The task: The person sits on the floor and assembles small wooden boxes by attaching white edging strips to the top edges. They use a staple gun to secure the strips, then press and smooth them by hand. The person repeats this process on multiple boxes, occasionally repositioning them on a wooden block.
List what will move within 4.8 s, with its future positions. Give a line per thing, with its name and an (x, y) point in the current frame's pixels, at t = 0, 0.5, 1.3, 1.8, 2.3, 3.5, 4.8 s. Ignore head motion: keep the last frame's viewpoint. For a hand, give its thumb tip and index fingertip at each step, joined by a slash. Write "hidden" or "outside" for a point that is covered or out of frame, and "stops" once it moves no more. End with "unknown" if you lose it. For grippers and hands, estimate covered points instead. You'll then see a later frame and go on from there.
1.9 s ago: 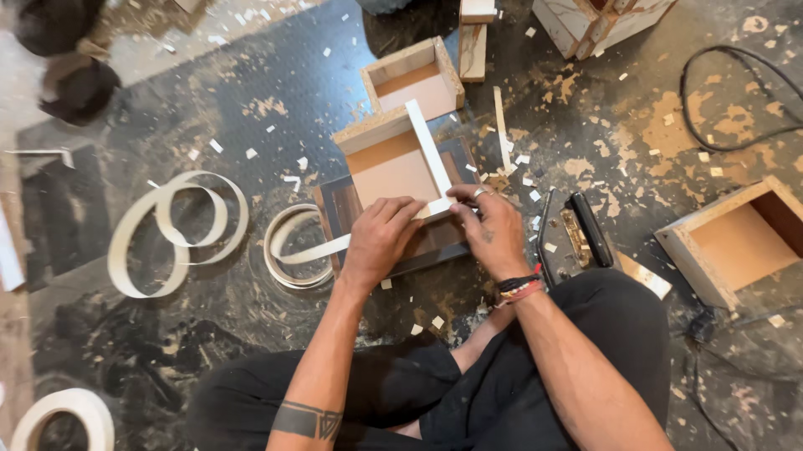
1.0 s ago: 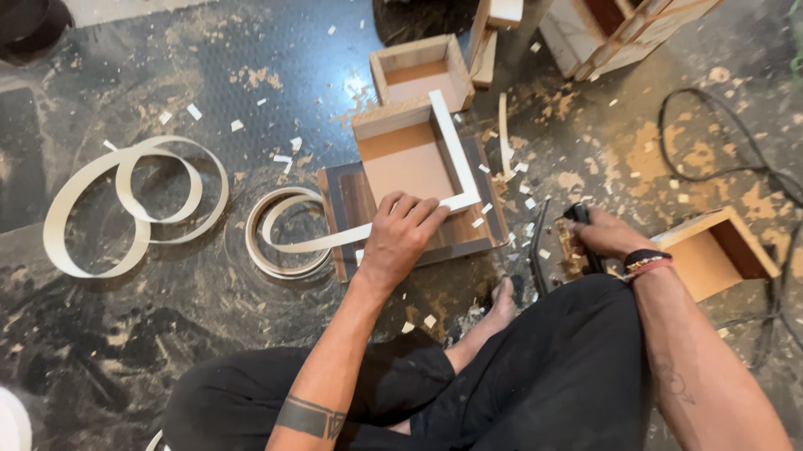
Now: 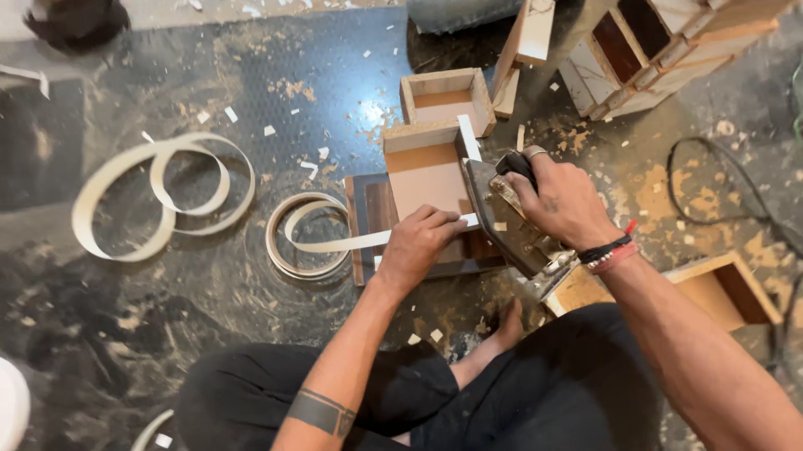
small wooden box with white edging: (429, 173) (412, 167) (412, 167) (412, 167) (412, 167) (412, 167) (439, 182)
black-handled clothes iron: (512, 219) (459, 224) (432, 231) (427, 232) (429, 232) (464, 227) (542, 227)
left hand: (450, 239)/(463, 223) (401, 243)/(402, 232) (398, 232)/(395, 235) (395, 233)/(392, 232) (393, 232)/(391, 235) (388, 251)/(384, 227) (417, 243)/(411, 226)
right hand: (513, 174)/(529, 162) (449, 182)/(466, 167) (424, 185)/(443, 171) (419, 187)/(437, 173) (422, 187)/(440, 172) (454, 184)/(476, 163) (541, 187)/(563, 168)

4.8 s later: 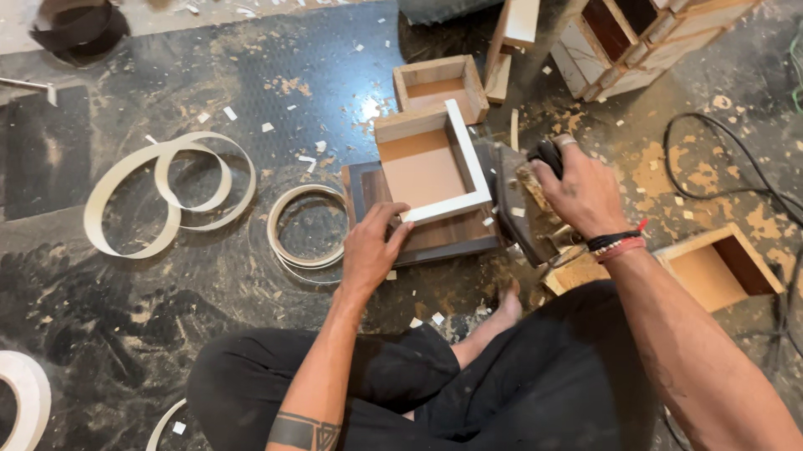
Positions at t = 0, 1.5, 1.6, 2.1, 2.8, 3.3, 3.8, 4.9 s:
black-handled clothes iron: (532, 203) (573, 250) stops
left hand: (411, 224)/(405, 208) (424, 220)/(421, 218) (424, 219)/(421, 217) (422, 220)/(418, 210) (479, 245)/(463, 185) (418, 248)/(428, 202) (417, 247)/(428, 200) (430, 233)/(429, 212)
right hand: (530, 163)/(551, 144) (427, 164)/(428, 126) (447, 129)/(451, 98) (396, 188)/(388, 146) (464, 161)/(469, 120) (441, 182)/(437, 135) (468, 170)/(481, 130) (492, 155)/(496, 142)

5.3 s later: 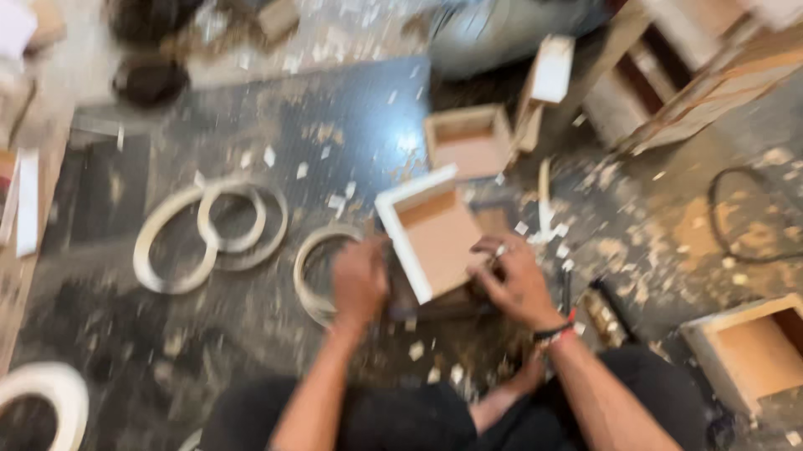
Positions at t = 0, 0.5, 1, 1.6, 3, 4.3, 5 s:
small wooden box with white edging: (433, 234) (436, 230) (435, 212) stops
black-handled clothes iron: (602, 316) (602, 316) (602, 316) (602, 316) (602, 316) (609, 273) (487, 257)
left hand: (381, 253)/(390, 235) (358, 326)/(354, 309) (423, 286)/(429, 275) (448, 289)/(445, 271) (447, 277)/(452, 265) (449, 278)/(461, 266) (443, 282)/(448, 268)
right hand: (473, 265)/(478, 249) (472, 265)/(477, 263) (452, 295)/(453, 257) (454, 295)/(454, 276) (498, 261)/(494, 242) (613, 245)/(622, 236) (481, 218)/(490, 198)

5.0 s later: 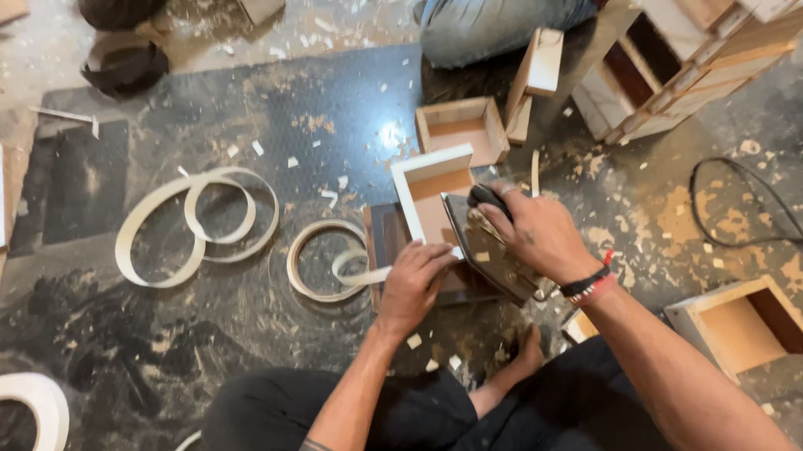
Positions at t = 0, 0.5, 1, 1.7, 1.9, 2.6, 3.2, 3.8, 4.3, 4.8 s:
black-handled clothes iron: (489, 244) (454, 261) (441, 266) (441, 265) (445, 265) (449, 265) (458, 261) (561, 259) (598, 301) (603, 296)
left hand: (447, 270)/(451, 256) (414, 264)/(409, 263) (414, 261)/(412, 262) (407, 258)/(402, 247) (412, 263)/(414, 243) (386, 290)/(385, 273) (395, 281)/(395, 263) (436, 270)/(434, 257) (460, 267)/(457, 245) (449, 270)/(448, 251)
right hand: (485, 205)/(492, 185) (449, 218)/(462, 201) (438, 225)/(450, 206) (437, 227)/(451, 203) (437, 227)/(452, 204) (436, 225)/(452, 207) (449, 224)/(467, 201) (565, 214)/(583, 199) (588, 277)/(606, 281) (492, 259)/(491, 242)

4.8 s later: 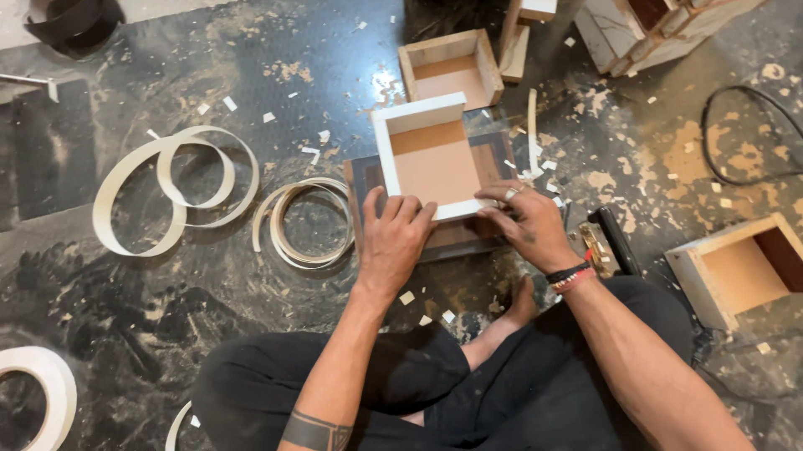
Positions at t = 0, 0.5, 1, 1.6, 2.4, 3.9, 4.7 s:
small wooden box with white edging: (430, 159) (429, 163) (422, 151) (422, 151) (422, 151) (426, 170) (396, 110)
left hand: (434, 225)/(432, 205) (423, 210)/(417, 189) (421, 171)/(418, 157) (448, 213)/(423, 171) (472, 227)/(464, 188) (434, 241)/(435, 204) (396, 185)/(416, 156)
right hand: (481, 211)/(479, 192) (484, 203)/(494, 161) (429, 160)/(445, 170) (436, 151)/(453, 164) (459, 157)/(451, 151) (462, 191)/(467, 143) (522, 186)/(532, 147)

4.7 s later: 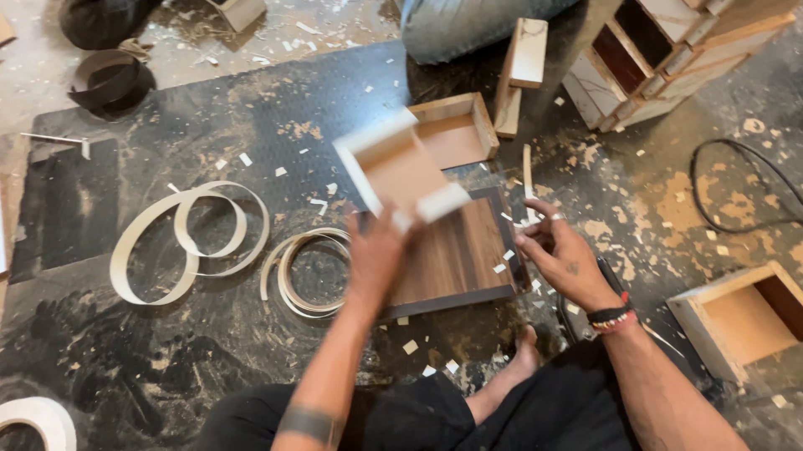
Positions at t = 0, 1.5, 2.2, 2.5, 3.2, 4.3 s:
small wooden box with white edging: (399, 169) (316, 130) stops
wider particleboard box: (740, 319) (615, 149) (452, 220) (452, 220) (450, 221) (432, 228)
left hand: (399, 237)/(418, 211) (338, 263)/(330, 262) (408, 310)/(404, 295) (368, 272)/(365, 262) (426, 275)/(432, 246) (413, 278)/(409, 261)
right hand: (518, 240)/(526, 203) (645, 220)/(664, 193) (454, 300)/(455, 267) (490, 283)/(489, 266) (489, 259)/(484, 242) (483, 258)/(476, 237)

